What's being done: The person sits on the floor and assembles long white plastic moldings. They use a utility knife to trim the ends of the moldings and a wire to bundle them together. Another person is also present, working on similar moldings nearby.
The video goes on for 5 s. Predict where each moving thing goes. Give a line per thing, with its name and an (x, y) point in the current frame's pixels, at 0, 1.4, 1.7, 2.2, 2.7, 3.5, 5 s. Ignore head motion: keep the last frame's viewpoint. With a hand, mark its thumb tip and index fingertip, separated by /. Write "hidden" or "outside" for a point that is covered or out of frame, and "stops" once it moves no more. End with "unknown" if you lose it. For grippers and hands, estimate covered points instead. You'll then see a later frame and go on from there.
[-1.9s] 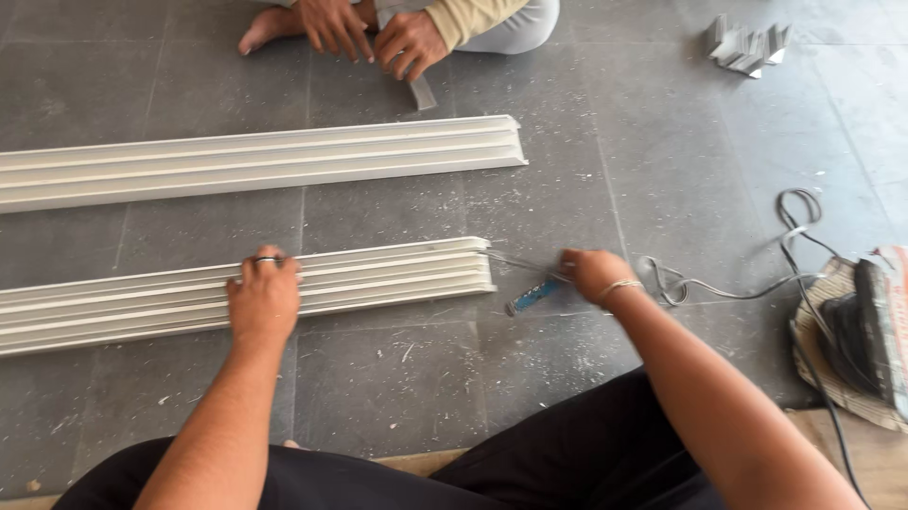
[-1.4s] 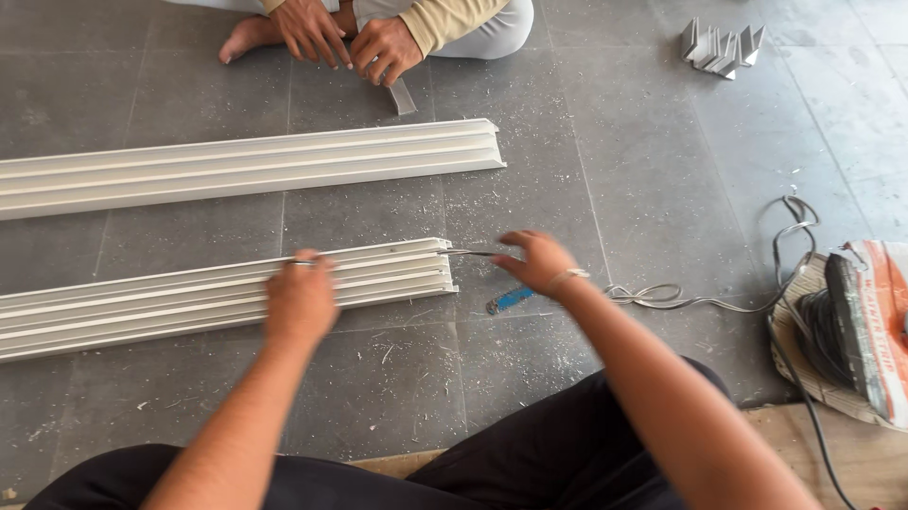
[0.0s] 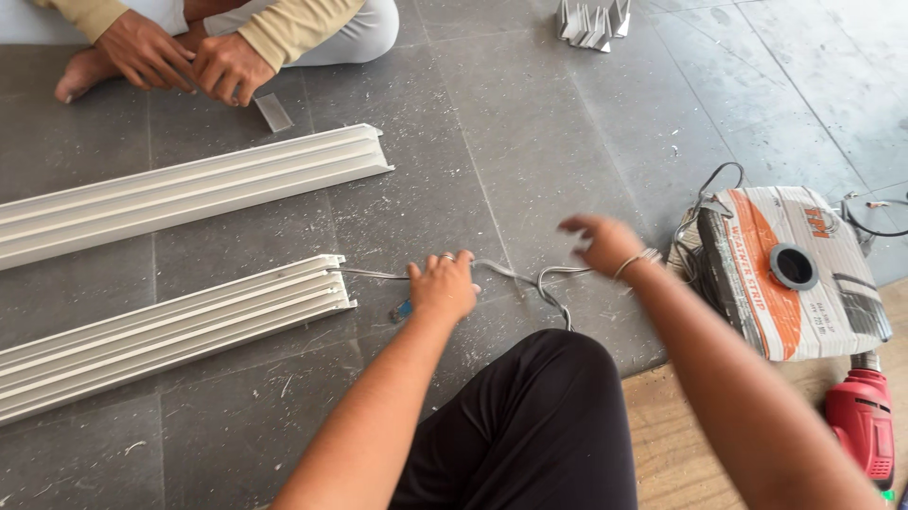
white grooved molding: (163, 337) (87, 358) (110, 352) (142, 345) (160, 338) (12, 386) (287, 302)
gray weather strip cord: (490, 266) (441, 186) (433, 201) (531, 196) (596, 178) (404, 267) (404, 267)
left hand: (476, 286)/(464, 254) (291, 297)/(285, 272) (290, 295)/(290, 288) (288, 295)/(288, 289) (287, 292)/(287, 285) (229, 316)/(214, 290) (138, 337)/(126, 345)
right hand: (572, 252)/(558, 228) (349, 267)/(346, 248) (424, 251)/(424, 248) (623, 179)/(627, 174) (761, 127)/(774, 114) (345, 281)/(336, 278) (253, 307)/(274, 293)

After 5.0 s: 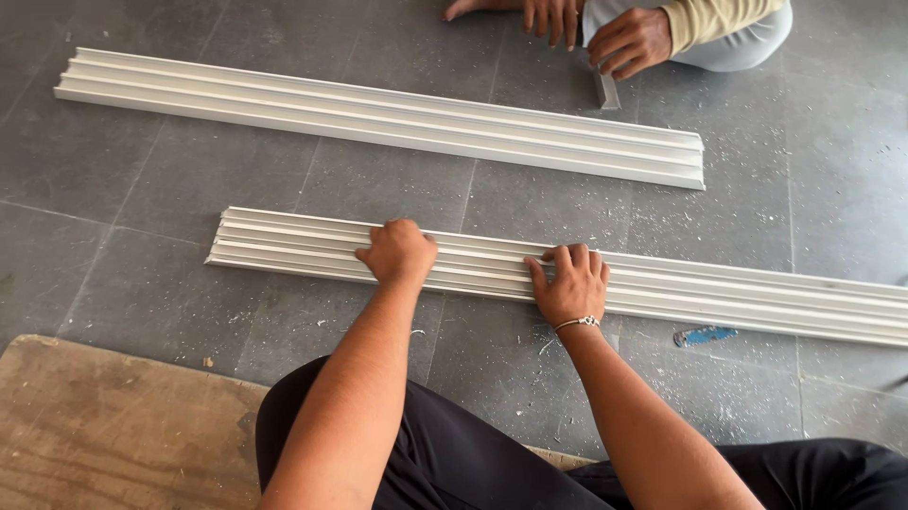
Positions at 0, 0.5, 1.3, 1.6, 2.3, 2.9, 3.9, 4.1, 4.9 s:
white grooved molding: (582, 276) (568, 274) (550, 274) (501, 270) (393, 260) (362, 262) (381, 265) (390, 265) (434, 272)
gray weather strip cord: outside outside outside outside (893, 387) (843, 317) (871, 322) (853, 350) outside
left hand: (427, 242)/(413, 243) (315, 230)/(296, 227) (231, 219)/(217, 225) (322, 222)/(282, 197) (414, 277)/(432, 237) (397, 301)/(385, 249) (400, 301)/(386, 241) (401, 301)/(385, 246) (697, 337)/(684, 319)
right hand: (530, 261)/(549, 258) (530, 263)/(551, 259) (548, 275)/(559, 262) (594, 268)/(591, 267) (697, 295)/(698, 271) (745, 280)/(761, 266) (802, 303)/(808, 296) (895, 318)/(907, 305) (794, 333)/(790, 334)

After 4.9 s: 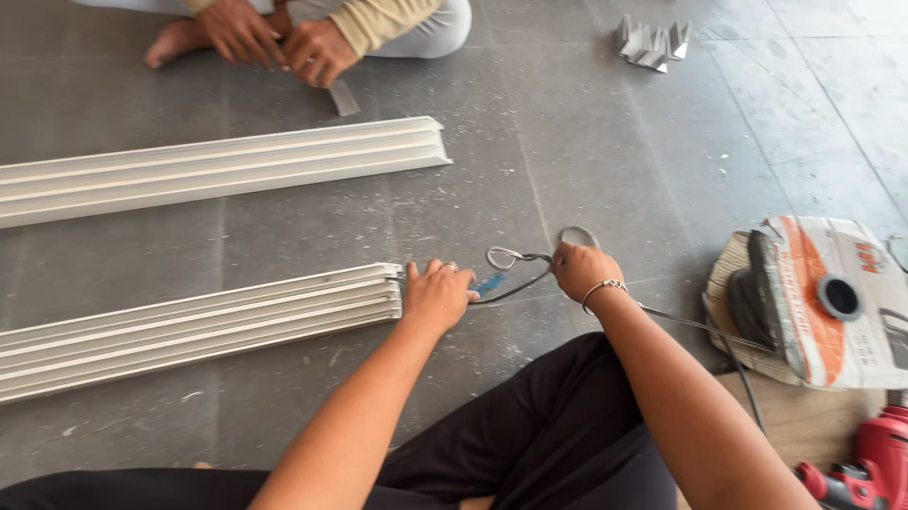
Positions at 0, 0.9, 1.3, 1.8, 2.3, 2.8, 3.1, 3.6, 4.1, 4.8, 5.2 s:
white grooved molding: (191, 329) (194, 329) (109, 346) (248, 291) (357, 252) (326, 265) (319, 266) (320, 268) (317, 268) (89, 336) (57, 343)
gray weather strip cord: (546, 266) (568, 259) (543, 247) stops
left hand: (478, 294)/(469, 282) (399, 283)/(396, 248) (236, 366)/(217, 303) (129, 370)/(76, 320) (68, 334)/(35, 326) outside outside outside outside (164, 277)/(146, 231) (231, 329)/(240, 260)
right hand: (557, 261)/(559, 263) (599, 219)/(597, 192) (329, 329)/(335, 277) (527, 241)/(538, 209) (255, 320)/(243, 256) (247, 332)/(228, 262) (247, 330)/(227, 262) (246, 330)/(226, 263) (291, 319)/(269, 255) (205, 341)/(186, 278) (400, 280)/(407, 241)

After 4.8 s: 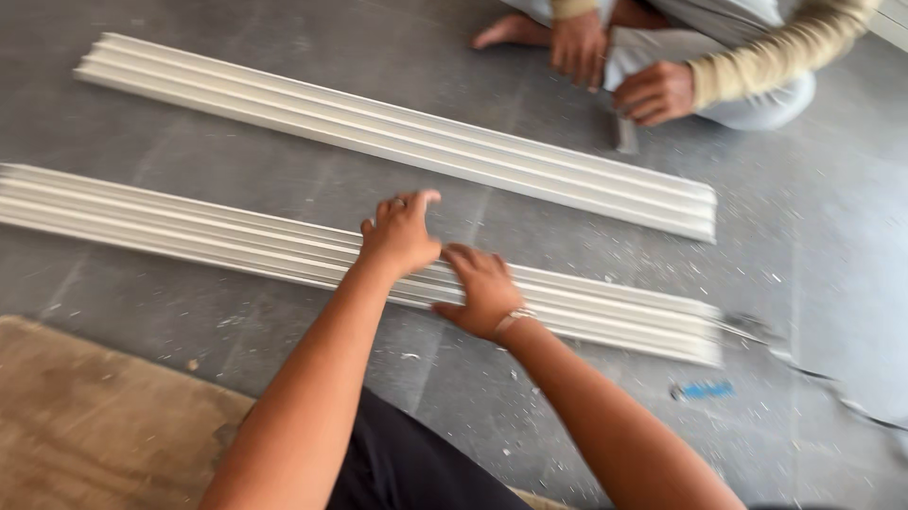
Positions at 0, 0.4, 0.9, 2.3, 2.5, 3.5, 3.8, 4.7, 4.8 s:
white grooved molding: (348, 262) (323, 257) (296, 256) (297, 260) (362, 275) (367, 278) (369, 280) (394, 288) (398, 292)
gray weather strip cord: (809, 374) (809, 374) (703, 414) (663, 365) (864, 457) stops
blue knife blade: (702, 391) (702, 391) (702, 391) hidden (709, 391) (727, 348) (697, 345) (632, 352) (633, 356)
left hand: (428, 242)/(429, 194) (449, 309)/(480, 250) (485, 336)/(485, 276) (486, 337)/(500, 288) (483, 334)/(498, 288) (505, 341)/(516, 294) (508, 343)/(519, 295) (527, 348)/(532, 304) (567, 337)/(566, 308)
right hand: (435, 312)/(442, 250) (619, 339)/(642, 303) (597, 320)/(598, 320) (632, 343)/(642, 342) (712, 388)/(718, 381) (711, 339)/(707, 330) (680, 342)/(680, 335) (628, 366)/(624, 354) (629, 371)/(624, 360)

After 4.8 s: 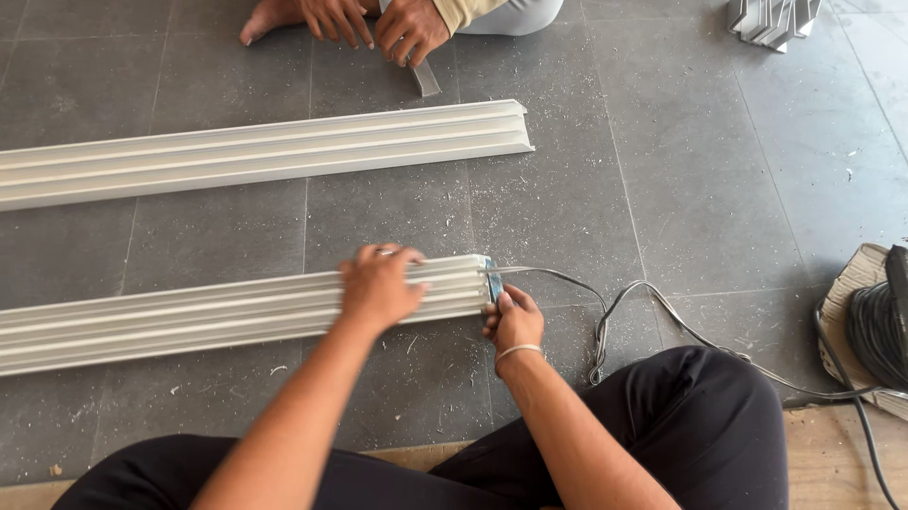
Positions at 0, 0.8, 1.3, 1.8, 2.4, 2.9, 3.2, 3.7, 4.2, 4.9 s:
white grooved molding: (234, 315) (264, 312) (272, 315) (278, 311) (274, 315) (272, 313) (269, 313) (270, 310) (261, 312) (131, 356)
gray weather strip cord: (627, 288) (622, 276) (601, 261) (608, 258) (621, 259) (615, 259) (613, 259) (612, 260) (608, 262) (604, 265)
blue knife blade: (494, 282) (484, 288) (479, 266) (480, 258) (478, 257) (479, 264) (479, 258) (478, 274) (480, 277) (507, 263)
left hand: (427, 289)/(420, 263) (488, 271)/(483, 264) (482, 246)/(479, 242) (486, 254)/(480, 251) (486, 260)/(482, 257) (486, 259)/(483, 255) (486, 258)/(481, 254) (486, 256)/(482, 253) (486, 259)/(481, 255) (475, 230)/(471, 229)
right hand: (503, 296)/(501, 287) (489, 284)/(490, 272) (476, 270)/(482, 268) (488, 267)/(491, 263) (486, 274)/(486, 271) (484, 275)/(483, 273) (485, 273)/(485, 272) (483, 269)/(484, 270) (484, 270)/(488, 271) (513, 274)/(523, 277)

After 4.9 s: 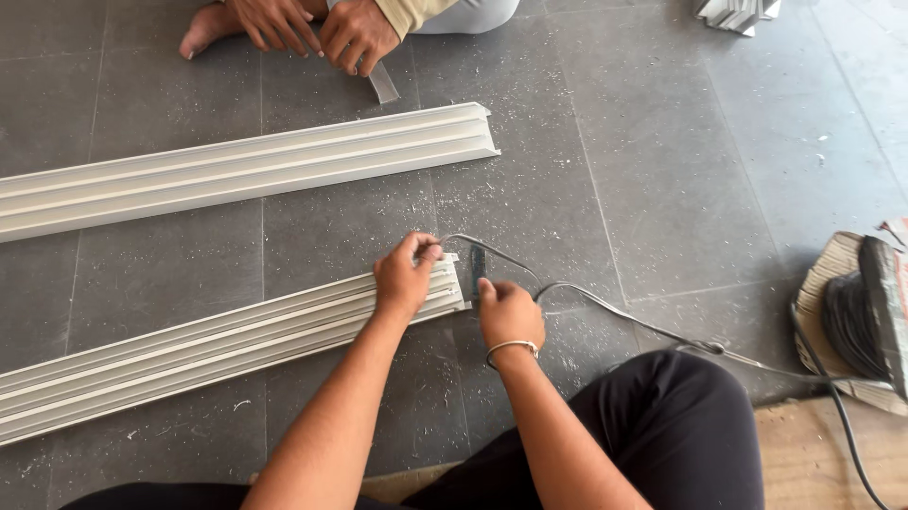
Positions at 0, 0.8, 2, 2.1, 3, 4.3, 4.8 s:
gray weather strip cord: (565, 285) (359, 296) (334, 273) (353, 276) (703, 327) (641, 175) (623, 241)
left hand: (443, 241)/(439, 240) (159, 323)/(164, 320) (122, 276)/(157, 294) (127, 288)/(152, 310) (538, 334)/(543, 340) unknown
right hand: (485, 284)/(497, 285) (499, 296)/(510, 287) (531, 272)/(538, 272) (550, 266)/(550, 268) outside (819, 143)/(815, 131) (605, 201)/(602, 199)

